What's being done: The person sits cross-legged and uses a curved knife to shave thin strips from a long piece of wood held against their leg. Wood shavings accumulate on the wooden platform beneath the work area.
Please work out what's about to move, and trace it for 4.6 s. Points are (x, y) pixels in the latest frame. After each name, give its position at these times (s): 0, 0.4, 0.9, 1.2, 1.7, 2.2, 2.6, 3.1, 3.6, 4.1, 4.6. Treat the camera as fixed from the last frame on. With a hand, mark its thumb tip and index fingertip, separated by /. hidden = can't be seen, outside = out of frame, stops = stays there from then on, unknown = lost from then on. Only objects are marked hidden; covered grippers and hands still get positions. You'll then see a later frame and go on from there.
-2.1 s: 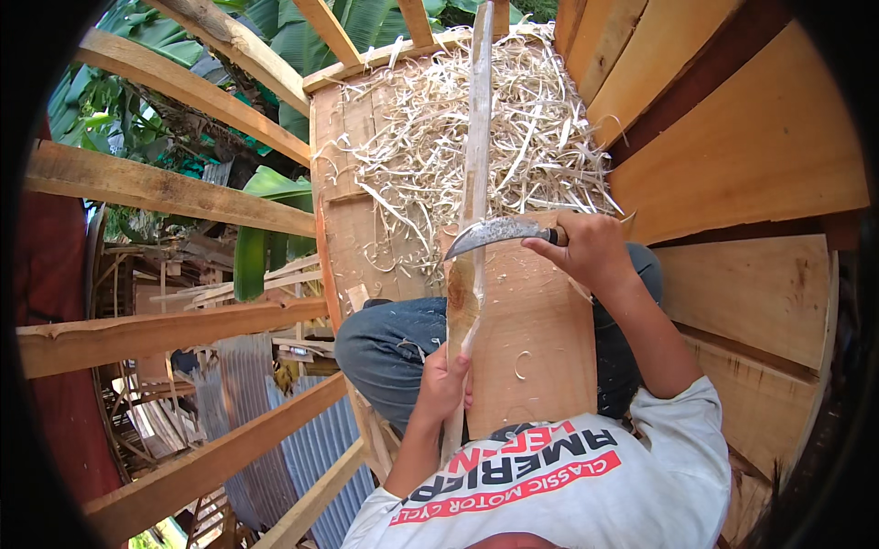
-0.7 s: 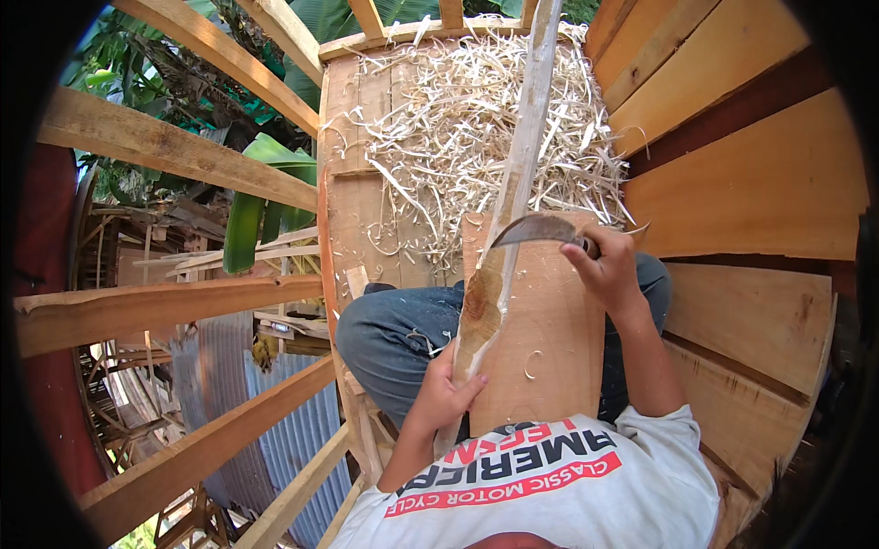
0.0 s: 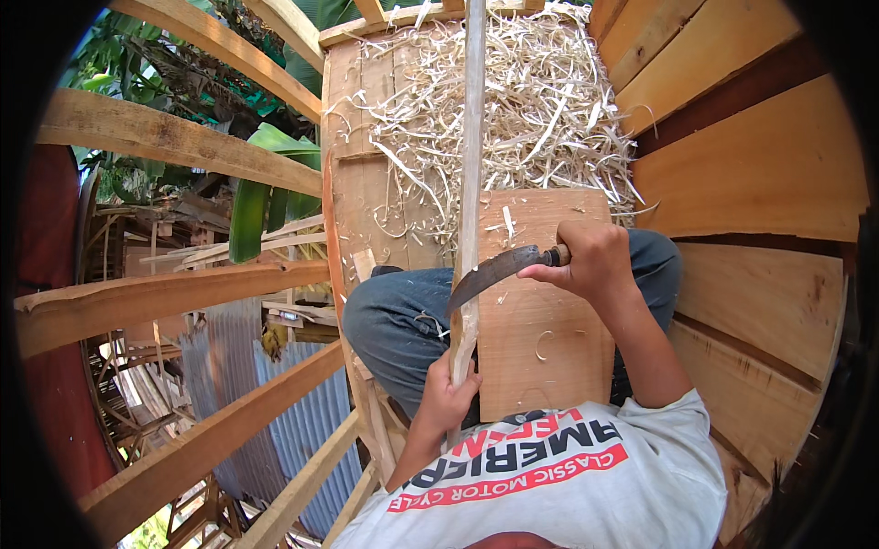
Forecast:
curved knife with wooden handle: (525, 257) (520, 204) (583, 37) (571, 85) (509, 123) (593, 61) (607, 141) (563, 195) (503, 219) (516, 104) (578, 75)
long pale wooden stick: (468, 233) (469, 237) (530, 220) (485, 205) (479, 210) (491, 200) (457, 213) (450, 223) (467, 225) (479, 224) (492, 198)
left hand: (476, 377)/(472, 368) (472, 369)/(462, 372) (485, 376)/(483, 366) (479, 374)/(479, 351) (477, 369)/(476, 342) (480, 374)/(480, 334) (474, 379)/(463, 365) (472, 364)/(464, 357) (477, 368)/(474, 356) (478, 364)/(479, 341) (478, 369)/(484, 348)
right hand: (519, 275)/(577, 256) (511, 224)/(573, 209) (572, 47)/(604, 97) (564, 101)/(596, 141) (501, 138)/(562, 149) (591, 73)/(618, 119) (603, 156)/(617, 191) (571, 199)/(587, 209) (524, 204)/(534, 210) (528, 120)/(539, 119) (561, 95)/(584, 122)

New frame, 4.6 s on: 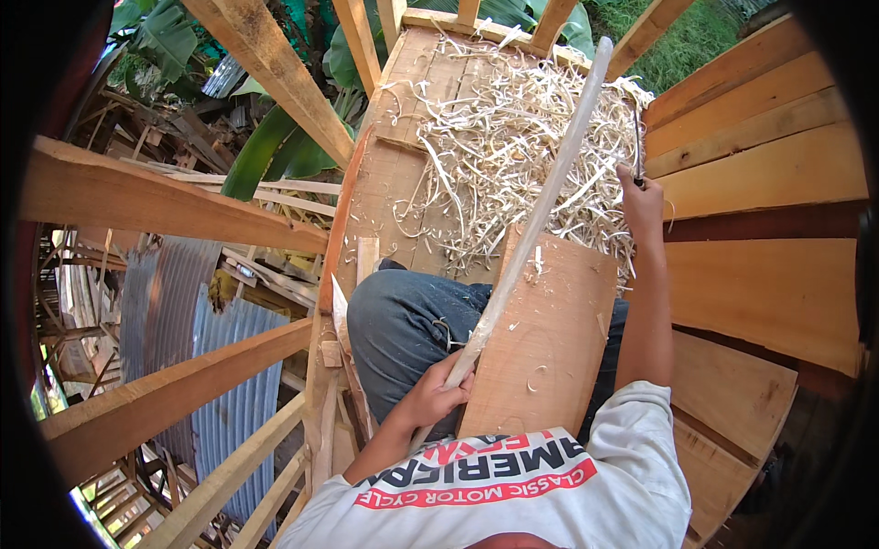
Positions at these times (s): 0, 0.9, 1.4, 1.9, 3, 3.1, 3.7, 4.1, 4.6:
curved knife with wooden handle: (639, 158) (545, 221) (655, 129) (557, 288) (621, 110) (645, 113) (588, 275) (611, 207) (579, 269)
long pale wooden stick: (532, 236) (502, 251) (549, 254) (538, 257) (529, 251) (541, 252) (529, 249) (538, 276) (538, 283)
left hand: (466, 393)/(477, 374) (467, 388)/(465, 377) (472, 392)/(471, 376) (473, 390)/(468, 375) (474, 383)/(468, 364) (476, 386)/(470, 367) (475, 382)/(468, 368) (490, 377)/(472, 369) (491, 379)/(472, 372)
right hand: (618, 168)/(625, 198) (570, 224)/(572, 224) (656, 145)/(659, 159) (581, 281)/(589, 297) (642, 137)/(651, 145) (653, 135)/(661, 143) (588, 281)/(597, 294) (628, 230)/(634, 238) (607, 280)/(616, 284)

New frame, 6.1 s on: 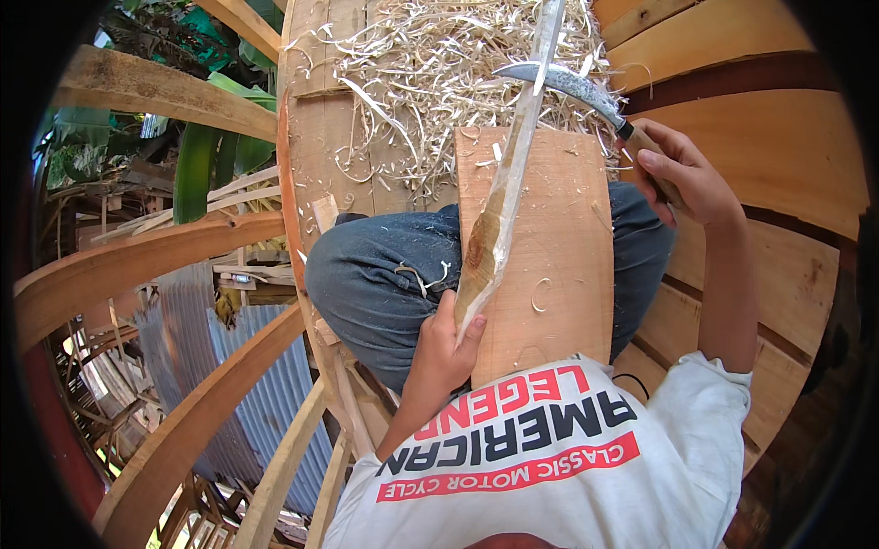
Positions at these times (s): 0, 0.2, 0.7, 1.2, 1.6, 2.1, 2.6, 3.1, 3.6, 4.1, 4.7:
curved knife with wooden handle: (602, 104) (600, 111) (605, 133) (576, 187) (559, 208) (571, 192) (565, 192) (562, 192) (573, 177) (584, 165) (555, 196)
long pale wooden stick: (505, 192) (500, 181) (508, 162) (499, 203) (489, 217) (484, 221) (491, 220) (490, 213) stops
left hand: (482, 312)/(467, 303) (482, 313)/(468, 298) (478, 331)/(456, 314) (452, 368)/(427, 354) (450, 382)/(425, 368) (444, 378)/(425, 365) (443, 378)/(425, 365) (442, 375)/(426, 361) stops
right hand: (634, 148)/(618, 148) (640, 144)/(610, 151) (636, 181)/(617, 198) (601, 234)/(593, 251) (582, 249)/(582, 258) (596, 240)/(585, 261) (588, 242)/(573, 267) (584, 238)/(570, 244) (592, 233)/(577, 252) (604, 213)/(584, 236) (587, 226)/(571, 242)

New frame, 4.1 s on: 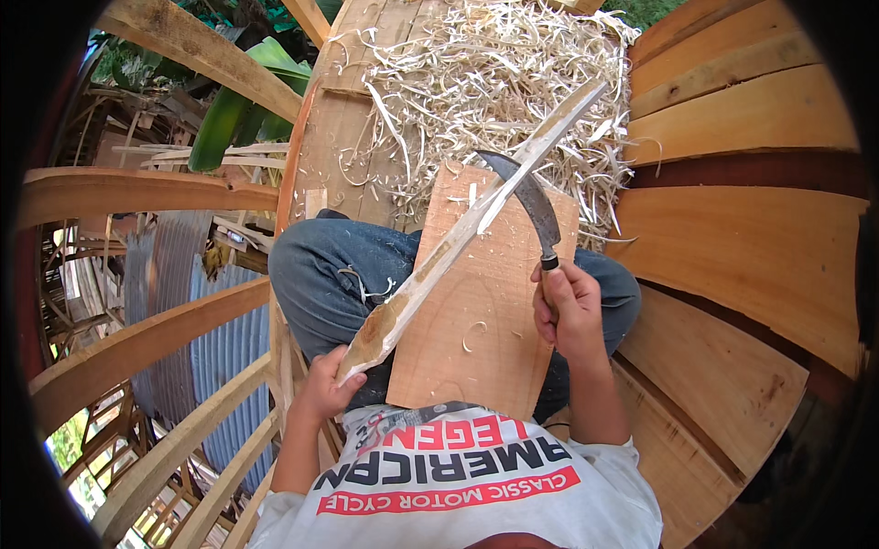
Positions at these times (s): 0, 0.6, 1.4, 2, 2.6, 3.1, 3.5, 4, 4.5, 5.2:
curved knife with wooden handle: (543, 222) (506, 245) (557, 215) (554, 220) (566, 209) (578, 205) (552, 220) (559, 218) (618, 190) (584, 167)
right hand: (547, 272)/(526, 290) (527, 280)/(511, 292) (567, 262)/(547, 271) (572, 263)/(553, 281) (582, 256)/(558, 270) (581, 257)/(556, 274) (587, 252)/(562, 269) (597, 246)/(569, 260) (584, 248)/(587, 240) (572, 216)/(584, 229)

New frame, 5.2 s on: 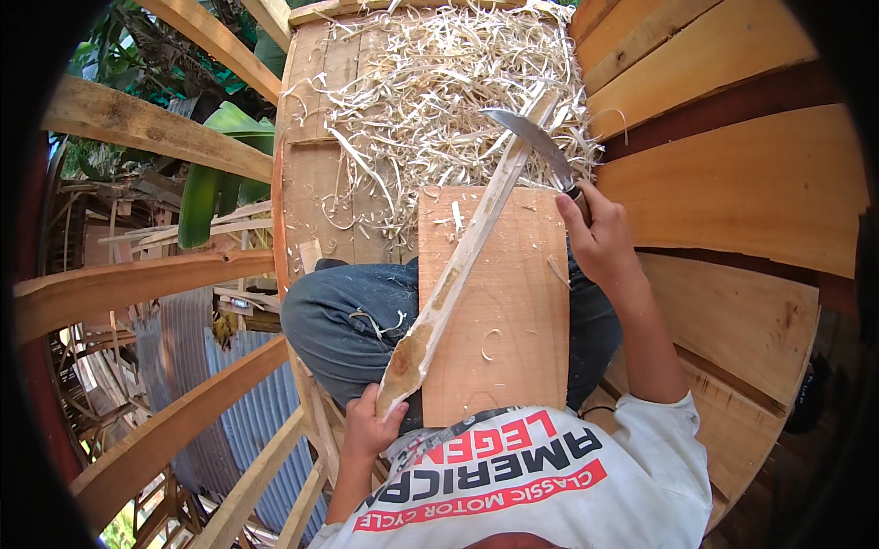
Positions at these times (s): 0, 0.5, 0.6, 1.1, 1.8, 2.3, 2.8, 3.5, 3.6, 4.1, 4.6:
curved knife with wooden handle: (554, 159) (548, 166) (542, 166) (548, 170) (494, 248) (479, 196) (497, 117) (461, 174) (460, 164) (542, 89) (455, 160)
long pale wooden stick: (460, 264) (462, 264) (455, 264) (453, 256) (436, 259) (422, 266) (419, 262) (416, 254) (417, 255) (444, 253) (408, 247)
left hand: (406, 404)/(390, 398) (407, 404)/(390, 396) (407, 403)/(390, 396) (407, 401)/(390, 395) (409, 395)/(390, 393) (413, 390)/(393, 397) (415, 389)/(394, 398) (413, 390)/(393, 395) (414, 389)/(395, 395) (418, 393)/(394, 395) (406, 391)/(395, 392)
right hand: (554, 208)/(568, 217) (555, 202)/(558, 206) (559, 191)/(561, 191) (550, 218)/(549, 214) (505, 273)/(529, 271) (479, 209)/(526, 210) (504, 117)/(544, 139) (460, 188)/(511, 188) (456, 172)/(510, 175) (540, 101)/(566, 136) (452, 173)/(503, 171)

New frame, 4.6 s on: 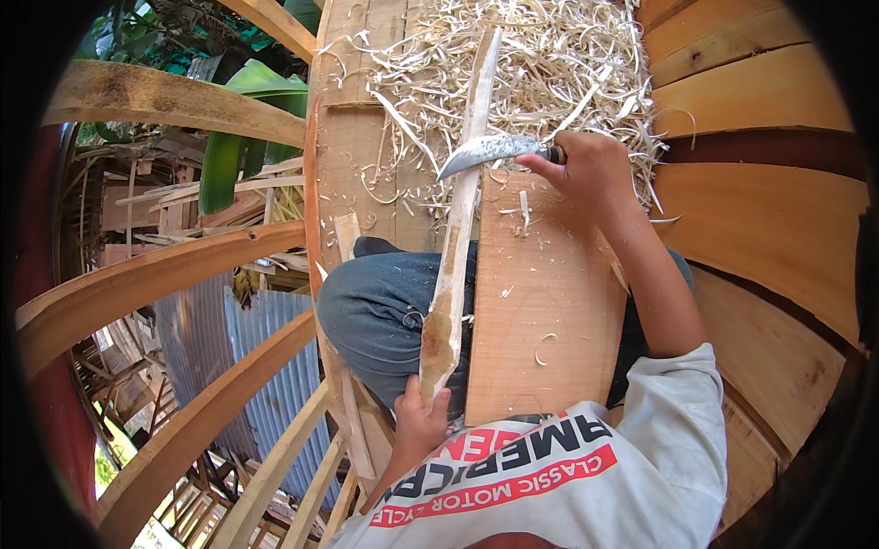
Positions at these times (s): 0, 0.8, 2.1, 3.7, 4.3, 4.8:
curved knife with wooden handle: (523, 147) (584, 47) (608, 84) (561, 196) (585, 157) (660, 124)
long pale wooden stick: (457, 233) (468, 223) (470, 226) (509, 211) (535, 236) (556, 248)
left hand: (446, 388)/(433, 387) (447, 386)/(434, 384) (453, 382)/(433, 381) (496, 334)/(459, 325) (517, 362)/(478, 358) (518, 382)/(486, 368)
right hand: (520, 163)/(574, 165) (579, 57)/(610, 96) (613, 94)/(636, 136) (581, 190)/(592, 205) (604, 171)/(607, 172) (646, 144)/(643, 159)

